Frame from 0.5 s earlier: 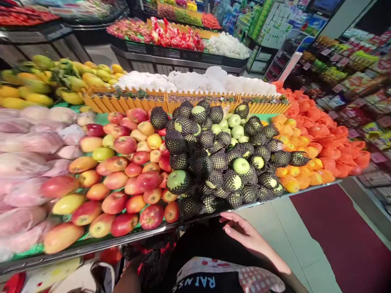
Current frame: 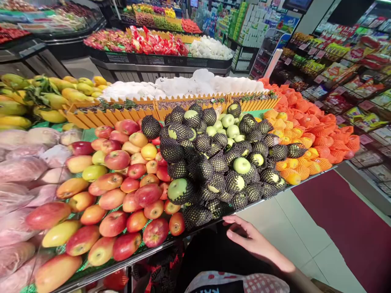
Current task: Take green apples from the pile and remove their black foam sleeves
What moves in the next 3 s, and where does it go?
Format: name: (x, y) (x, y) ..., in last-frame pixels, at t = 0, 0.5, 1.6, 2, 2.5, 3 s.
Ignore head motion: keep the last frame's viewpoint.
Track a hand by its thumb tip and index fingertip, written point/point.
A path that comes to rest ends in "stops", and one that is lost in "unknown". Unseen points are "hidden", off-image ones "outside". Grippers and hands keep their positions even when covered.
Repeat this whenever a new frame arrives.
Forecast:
black foam net sleeve: hidden hidden (299, 191) (301, 197) (286, 202) (268, 203)
right hand: (228, 233)/(223, 221) (223, 239)/(216, 225) (297, 196)/(292, 190) (328, 192)/(300, 187) (297, 206)/(286, 198) (276, 200)/(267, 191)

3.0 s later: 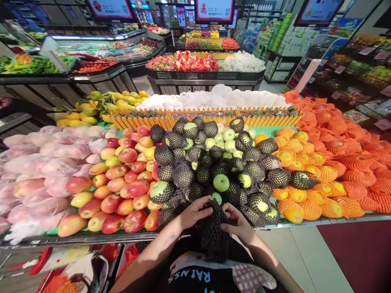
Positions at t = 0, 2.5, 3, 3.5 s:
green apple: (221, 182) (213, 229) (232, 231) (237, 222)
black foam net sleeve: (214, 229) (212, 239) (233, 234) (240, 225)
right hand: (222, 227)/(224, 216) (227, 217)/(228, 221) (244, 217)/(245, 213) (254, 218)/(242, 201)

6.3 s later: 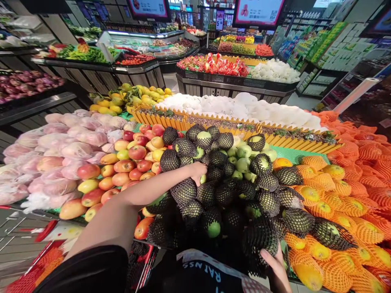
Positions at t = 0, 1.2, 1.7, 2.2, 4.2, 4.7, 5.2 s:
green apple: hidden (258, 237) (234, 222) (210, 207) hidden hidden hidden
black foam net sleeve: hidden (257, 240) (233, 224) (210, 209) hidden hidden hidden
green apple: hidden (227, 163) (186, 179) (136, 224) outside outside outside
left hand: (198, 186)/(201, 178) (228, 161)/(226, 160) (181, 180)/(194, 177) (121, 217)/(149, 203) unknown

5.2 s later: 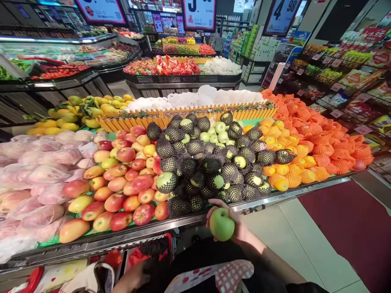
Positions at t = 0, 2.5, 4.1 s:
green apple: (222, 225) (255, 193) (206, 204)
black foam net sleeve: hidden (256, 196) (203, 206)
left hand: (159, 268)/(158, 267) (244, 188)/(248, 184) (193, 200)/(194, 190)
right hand: (229, 210)/(211, 202) (258, 178)/(256, 183) (210, 201)/(207, 197)

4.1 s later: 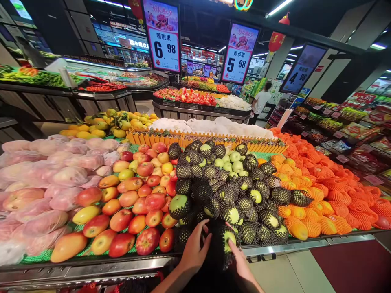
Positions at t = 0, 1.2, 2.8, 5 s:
green apple: (222, 242) (212, 181) hidden hidden
black foam net sleeve: (220, 245) (212, 181) hidden hidden
left hand: (210, 234)/(210, 222) (217, 185)/(210, 170) (181, 289)/(165, 289) unknown
right hand: (229, 239)/(222, 233) (244, 249)/(244, 234) (270, 228)/(262, 225) unknown

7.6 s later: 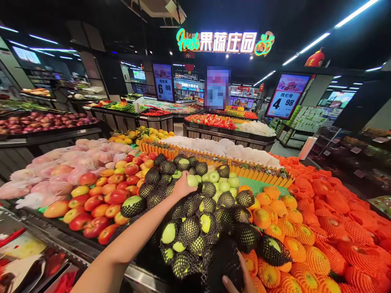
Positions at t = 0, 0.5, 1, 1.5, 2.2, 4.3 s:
black foam net sleeve: (224, 265) (191, 273) (176, 264) (138, 253) (110, 261) (213, 278)
green apple: (192, 181) (194, 222) (178, 233) (151, 228) (126, 238) (212, 276)
left hand: (197, 188)/(189, 175) (185, 212)/(193, 207) (173, 231)/(185, 222) (139, 234)/(163, 222) (105, 258)/(143, 233) (200, 279)/(209, 265)
right hand: (225, 277)/(232, 250) (191, 277)/(188, 255) (176, 257)/(180, 258) (150, 241)/(157, 243) (122, 239)/(122, 244) (226, 281)/(223, 283)

